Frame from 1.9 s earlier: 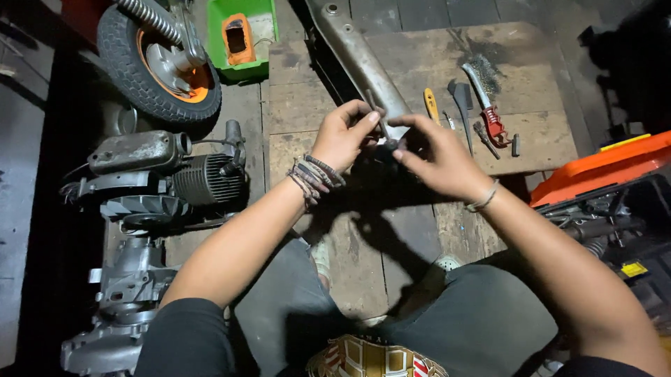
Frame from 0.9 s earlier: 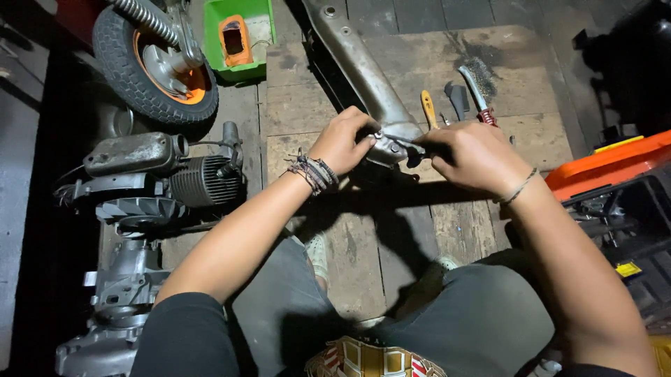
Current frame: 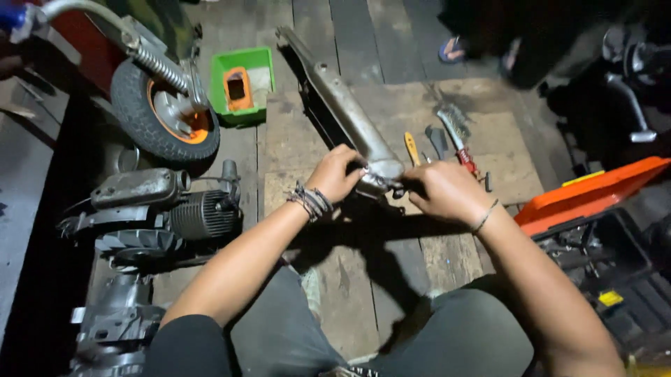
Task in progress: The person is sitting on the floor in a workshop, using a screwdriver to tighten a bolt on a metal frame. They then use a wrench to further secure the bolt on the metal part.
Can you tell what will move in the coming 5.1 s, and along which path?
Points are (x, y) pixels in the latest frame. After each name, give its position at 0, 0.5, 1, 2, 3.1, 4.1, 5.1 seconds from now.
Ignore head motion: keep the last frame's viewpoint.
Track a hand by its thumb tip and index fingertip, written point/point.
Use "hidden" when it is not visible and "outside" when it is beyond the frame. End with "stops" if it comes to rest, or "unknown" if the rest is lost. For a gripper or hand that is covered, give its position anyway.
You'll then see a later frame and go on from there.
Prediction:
left hand: (363, 172)/(363, 163) (363, 172)/(363, 164) (363, 176)/(363, 166) (360, 175)/(355, 164) (373, 188)/(373, 171) stops
right hand: (410, 197)/(403, 180) (410, 198)/(406, 180) (407, 197)/(403, 182) (405, 191)/(403, 179) (417, 213)/(424, 209) (417, 206)/(422, 212) (417, 203)/(420, 212)

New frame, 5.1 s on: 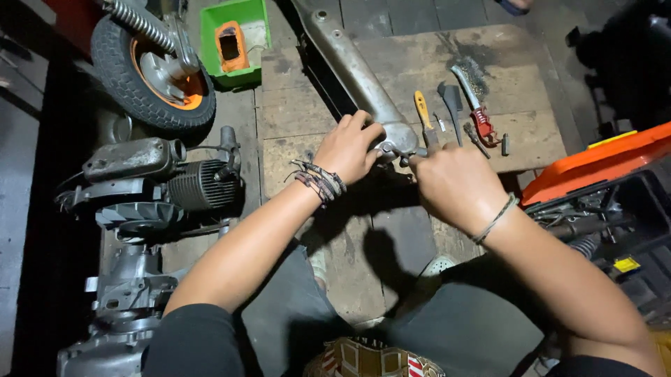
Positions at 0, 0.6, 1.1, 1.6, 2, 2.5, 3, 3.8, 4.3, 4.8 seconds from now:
thin metal hand tool with dark handle: (405, 156) (411, 154) (412, 134) (412, 131) (410, 133) (399, 163) (395, 164) (393, 163) (391, 164) (398, 168)
right hand: (426, 170)/(430, 179) (434, 158)/(429, 160) (446, 134)/(439, 130) (444, 130)/(437, 128) (438, 127)/(426, 125) (425, 188)/(405, 163) (417, 187)/(404, 172) (418, 193)/(399, 172) (415, 192)/(398, 172) (424, 186)/(404, 173)

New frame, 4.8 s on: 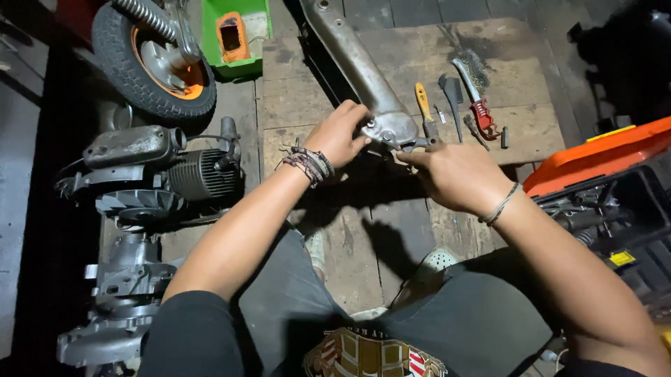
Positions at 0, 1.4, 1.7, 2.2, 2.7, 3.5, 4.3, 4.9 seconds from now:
thin metal hand tool with dark handle: (397, 155) (408, 156) (394, 147) (387, 148) (387, 152) (389, 149) (366, 134) (375, 152)
left hand: (368, 140)/(368, 121) (368, 142)/(368, 122) (369, 141)/(367, 122) (368, 141)/(367, 120) (369, 142)/(369, 121) (369, 142)/(368, 121) (360, 135)/(360, 138) (365, 147)/(358, 153)
right hand: (423, 172)/(403, 160) (436, 179)/(412, 157) (420, 177)/(399, 155) (398, 178)/(402, 168) (402, 185)/(397, 167) (399, 185)/(398, 165) (410, 139)/(413, 106) (402, 159)/(409, 114)

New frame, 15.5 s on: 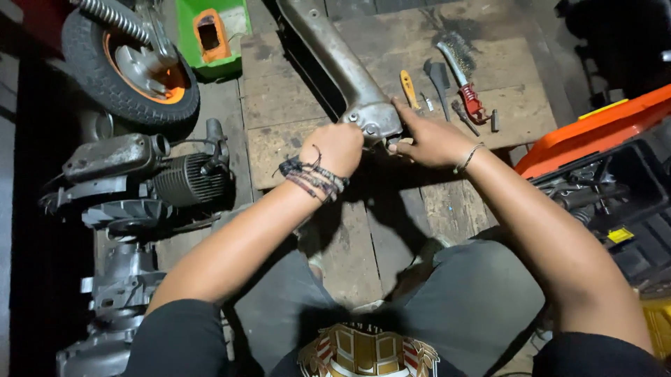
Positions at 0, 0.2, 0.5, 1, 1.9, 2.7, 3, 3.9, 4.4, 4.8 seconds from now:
thin metal hand tool with dark handle: (369, 149) (369, 149) (366, 149) (369, 149) (371, 150) (353, 99) (381, 96) (399, 116) (400, 106) (384, 108)
left hand: (349, 140)/(346, 148) (351, 140)/(349, 146) (342, 148)/(342, 157) (350, 137)/(347, 148) (352, 140)/(353, 150) (355, 92)/(365, 91) (368, 92)/(366, 81) (352, 128)/(351, 111) stops
right hand: (389, 152)/(392, 103) (389, 151)/(394, 103) (389, 152)/(392, 103) (389, 152)/(392, 102) (389, 153)/(392, 101) (377, 136)/(374, 87) (397, 122)/(393, 82) (425, 116)/(424, 113) (459, 94)/(417, 91) (408, 90)/(398, 94)

